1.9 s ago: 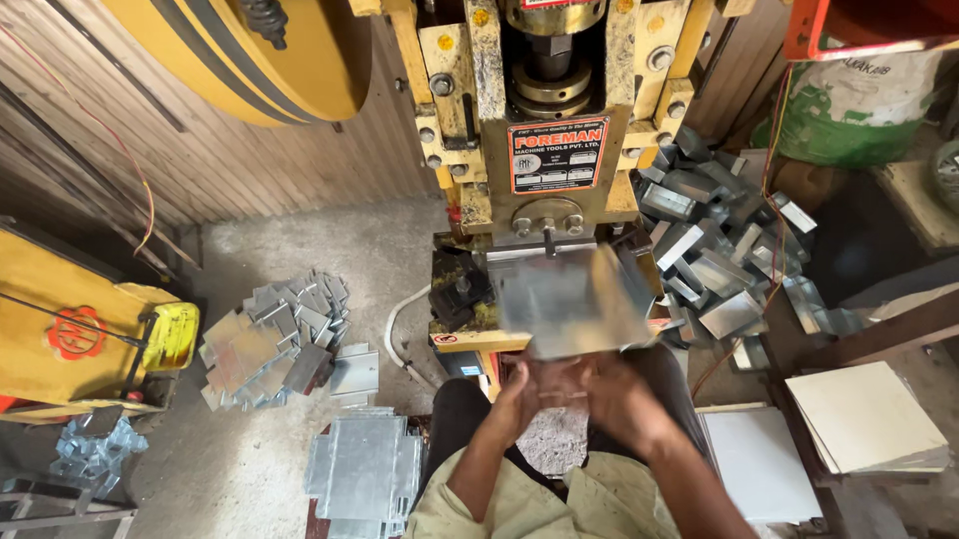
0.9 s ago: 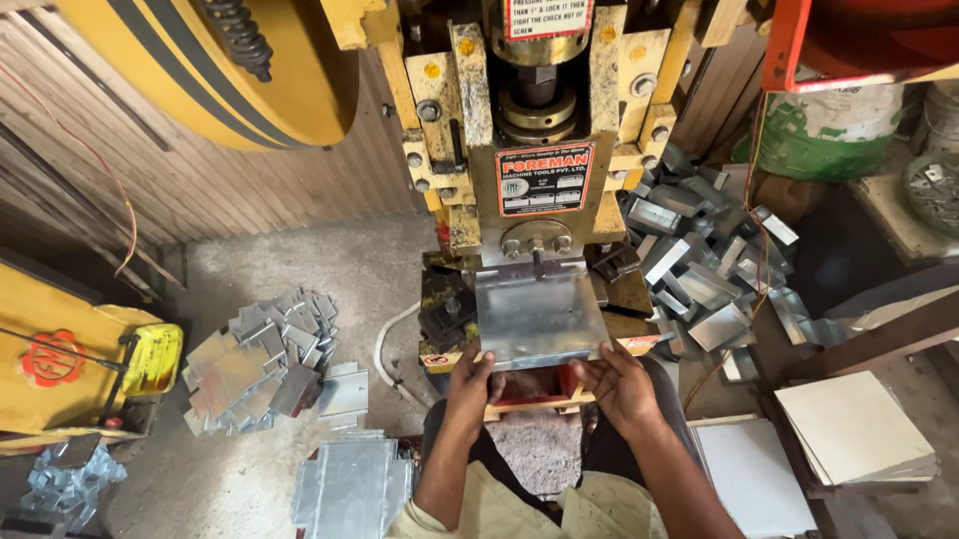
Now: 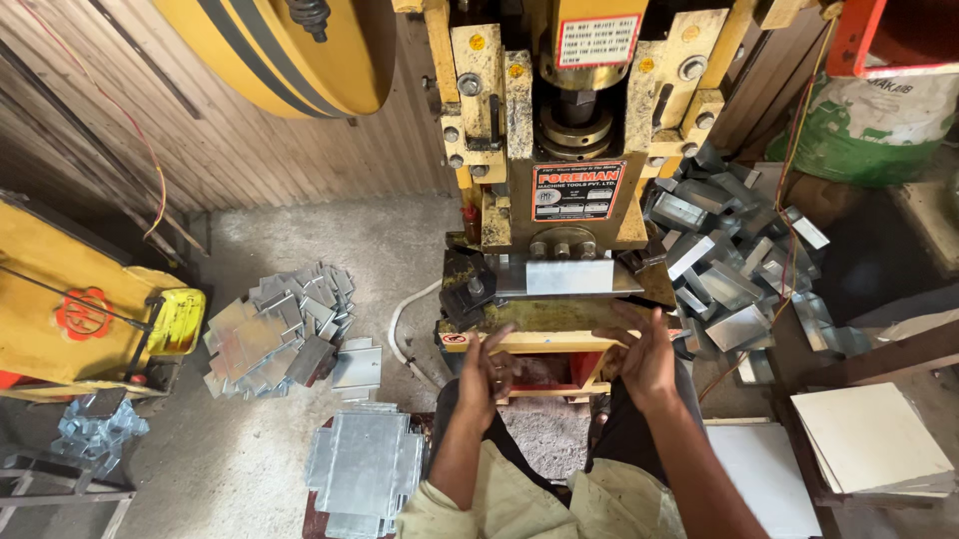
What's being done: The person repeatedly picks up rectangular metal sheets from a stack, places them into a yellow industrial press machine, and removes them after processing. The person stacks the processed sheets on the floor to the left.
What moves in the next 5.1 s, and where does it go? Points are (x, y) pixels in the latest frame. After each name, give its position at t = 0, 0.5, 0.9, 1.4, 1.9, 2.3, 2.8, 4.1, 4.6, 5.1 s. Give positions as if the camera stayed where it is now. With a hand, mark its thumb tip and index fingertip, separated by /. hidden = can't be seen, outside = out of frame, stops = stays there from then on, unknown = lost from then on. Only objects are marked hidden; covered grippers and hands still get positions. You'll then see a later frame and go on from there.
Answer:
notched galvanized metal sheet: (566, 290) (581, 301) (573, 293) (554, 301) (556, 299) (561, 280) (569, 322) (559, 276) (590, 345) (744, 145)
left hand: (467, 331)/(511, 327) (532, 341)/(549, 333) (541, 350)/(528, 329) (508, 336)/(509, 324) (555, 387)/(565, 386) (568, 301)/(576, 323) (486, 311)/(520, 326) (529, 307)/(500, 274) (552, 417)/(535, 372) (425, 431)/(422, 414)
right hand: (657, 312)/(611, 310) (619, 331)/(608, 327) (585, 342)/(576, 345) (562, 344)/(549, 356) (564, 342)/(564, 343) (613, 333)/(594, 337) (624, 310)/(624, 285) (573, 305)/(621, 272) (661, 355)/(649, 347) (814, 269)/(782, 264)

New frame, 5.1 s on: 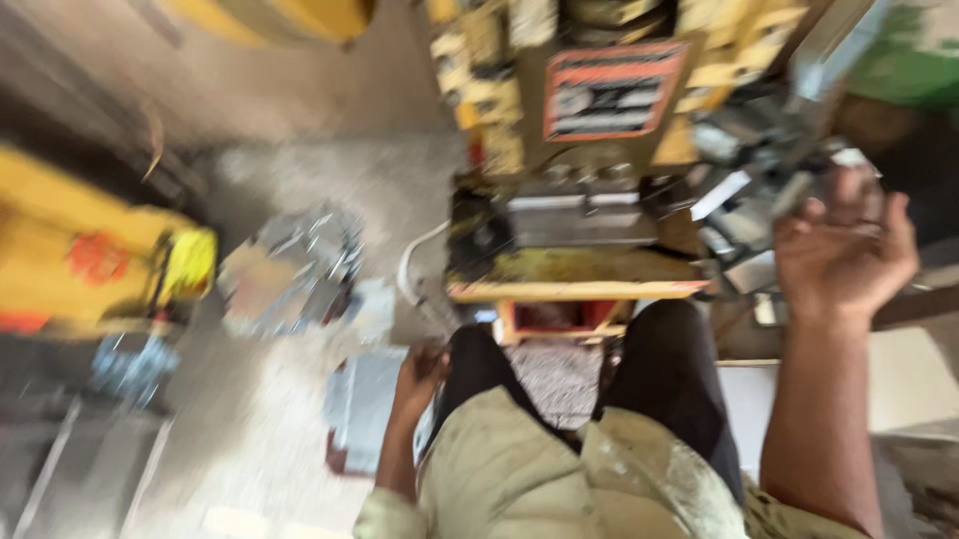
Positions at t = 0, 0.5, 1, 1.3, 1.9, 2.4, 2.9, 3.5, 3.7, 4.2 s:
notched galvanized metal sheet: (369, 401) (375, 406) (378, 402) (379, 398) (384, 392) (353, 352) (559, 310) (572, 279) (582, 264) (588, 246)
left hand: (443, 360)/(440, 344) (448, 402)/(433, 369) (382, 432)/(348, 452) (371, 406)/(345, 434) (355, 410)/(345, 431) (350, 378)/(341, 380) (508, 338)/(494, 317) (522, 311)/(520, 299) (526, 310)/(524, 291) (527, 289)/(513, 260)
right hand: (894, 205)/(854, 199) (572, 339)/(547, 342) (590, 331)/(566, 331) (587, 332)/(568, 334) (594, 330)/(575, 333) (575, 342)/(560, 345) (614, 347)/(614, 317) (618, 319)/(616, 300) (629, 313)/(638, 284) (636, 296)/(653, 261)

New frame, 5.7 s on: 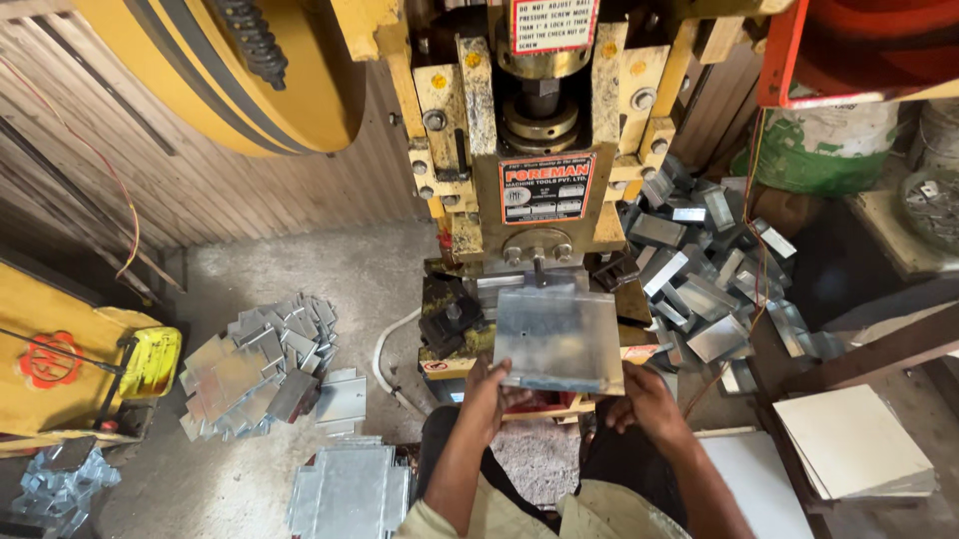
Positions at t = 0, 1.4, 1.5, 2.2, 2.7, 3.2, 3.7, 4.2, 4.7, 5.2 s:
notched galvanized metal sheet: (557, 341) (542, 310) (547, 302) (535, 313) (538, 307) (541, 304) (537, 328) (536, 306) (538, 291) (534, 292)
left hand: (508, 363)/(502, 353) (474, 347)/(504, 329) (492, 352)/(518, 330) (495, 352)/(492, 340) (539, 398)/(548, 395) (550, 326)/(559, 348) (425, 334)/(487, 326) (503, 345)/(494, 332) (499, 339)/(480, 311) (497, 333)/(478, 307)
right hand: (620, 372)/(608, 367) (602, 300)/(597, 306) (614, 304)/(604, 305) (560, 353)/(548, 363) (560, 354)/(551, 360) (620, 345)/(583, 350) (586, 358)/(596, 323) (558, 342)/(589, 314) (564, 327)/(593, 300) (563, 325)/(590, 294)

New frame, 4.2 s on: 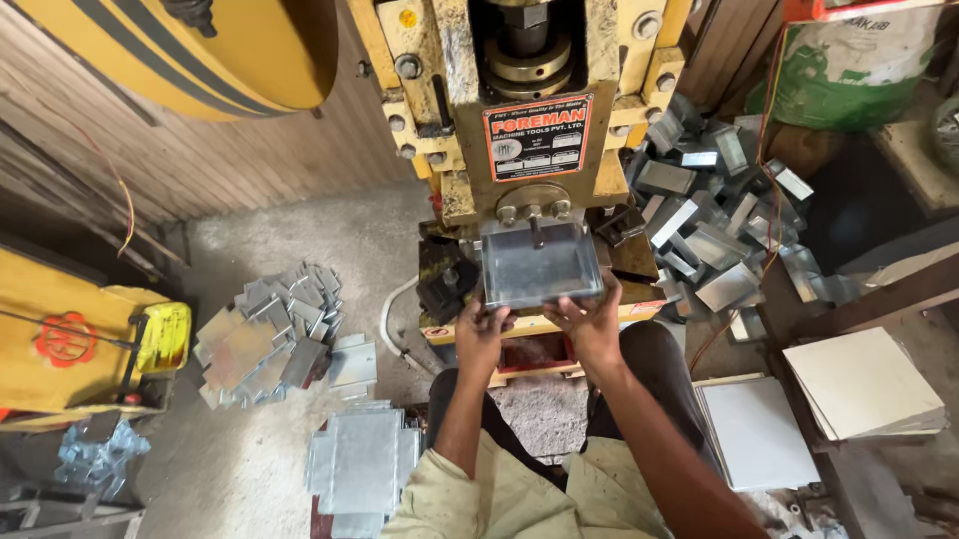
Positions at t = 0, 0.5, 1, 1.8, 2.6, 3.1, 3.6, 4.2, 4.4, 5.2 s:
notched galvanized metal sheet: (539, 265) (541, 250) (538, 251) (552, 242) (762, 132) hidden hidden hidden hidden hidden
notched galvanized metal sheet: (360, 463) (360, 463) (360, 463) (360, 463) (360, 463) (345, 468) (344, 468) (344, 456) (339, 390) (522, 374)
left hand: (507, 306)/(497, 293) (502, 300)/(482, 271) (500, 294)/(479, 268) (524, 296)/(488, 252) (503, 410)/(501, 379) (418, 450)/(398, 420) (375, 475)/(344, 471) (338, 468)/(345, 473) (326, 430)/(340, 439) (465, 386)/(476, 391)
right hand: (562, 301)/(594, 272) (568, 286)/(599, 258) (568, 284)/(596, 252) (575, 280)/(602, 243) (806, 226)/(756, 199) (538, 381)/(514, 391) (528, 383)/(510, 389) (533, 377)/(517, 386) (536, 393)/(523, 389) (586, 422)/(579, 392)

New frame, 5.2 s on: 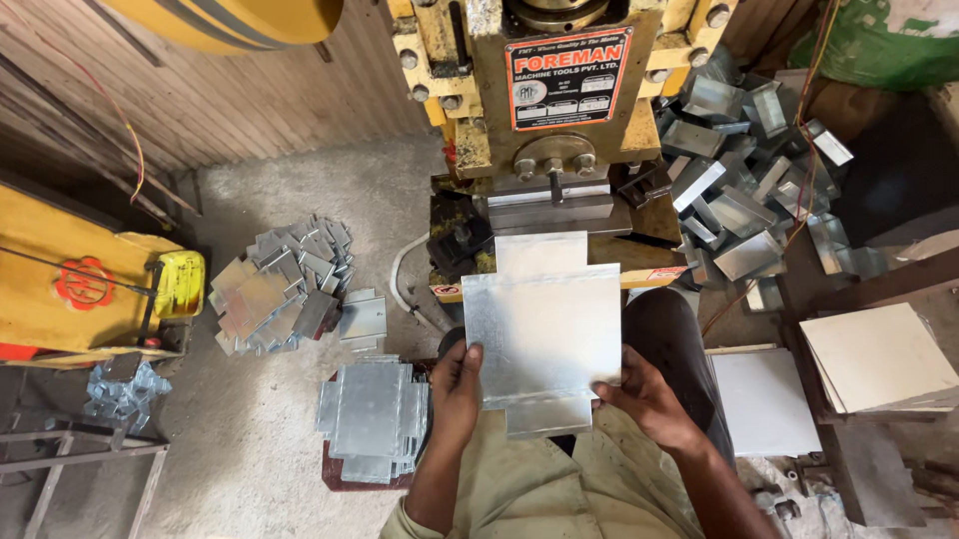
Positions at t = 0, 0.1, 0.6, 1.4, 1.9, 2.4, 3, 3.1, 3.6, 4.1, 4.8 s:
notched galvanized metal sheet: (542, 334) (545, 333) (508, 379) (538, 295) (561, 252) (556, 247) (574, 231) (570, 242) (562, 262) (557, 241) (567, 231)
left hand: (478, 347)/(489, 353) (479, 352)/(488, 361) (490, 348)/(502, 343) (493, 311)/(470, 290) (501, 303)/(503, 294) (496, 289)/(505, 273) (495, 290)/(535, 276) (513, 301)/(548, 285) (520, 289)/(521, 278) (505, 285)/(509, 276) (472, 272)/(510, 272)
right hand: (597, 388)/(592, 359) (598, 388)/(595, 356) (543, 489)/(527, 423) (613, 345)/(597, 332) (633, 300)/(617, 288) (638, 277)/(628, 253) (637, 245)/(627, 231) (609, 297)/(591, 283) (675, 285)/(670, 277) (627, 279)/(611, 274) (660, 237)/(617, 243)

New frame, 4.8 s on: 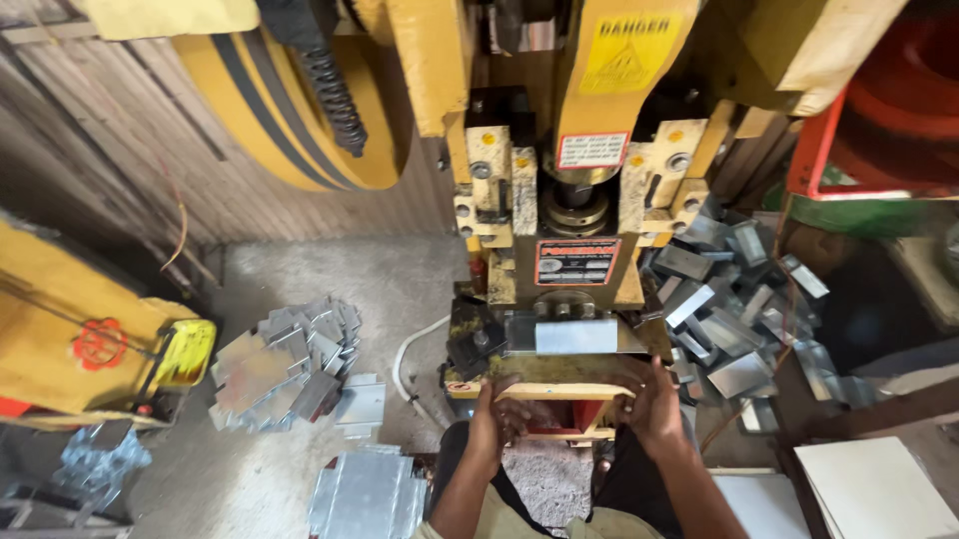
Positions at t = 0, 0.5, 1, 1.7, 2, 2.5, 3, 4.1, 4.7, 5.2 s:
notched galvanized metal sheet: (574, 347) (576, 356) (559, 354) (563, 338) (564, 350) (562, 356) (560, 333) (559, 337) (578, 391) (749, 243)
left hand: (484, 381)/(519, 382) (527, 393)/(529, 380) (523, 386)/(516, 367) (543, 393)/(557, 398) (562, 378)/(569, 406) (479, 379)/(505, 365) (515, 368)/(509, 350) (517, 370)/(494, 347) (543, 469)/(522, 406) (473, 481)/(475, 454)
right hand: (658, 357)/(618, 359) (599, 401)/(594, 383) (582, 394)/(567, 402) (594, 408)/(580, 410) (635, 391)/(592, 396) (596, 381)/(635, 370) (580, 369)/(610, 336) (583, 370)/(609, 338) (641, 390)/(639, 386) (832, 335)/(763, 307)

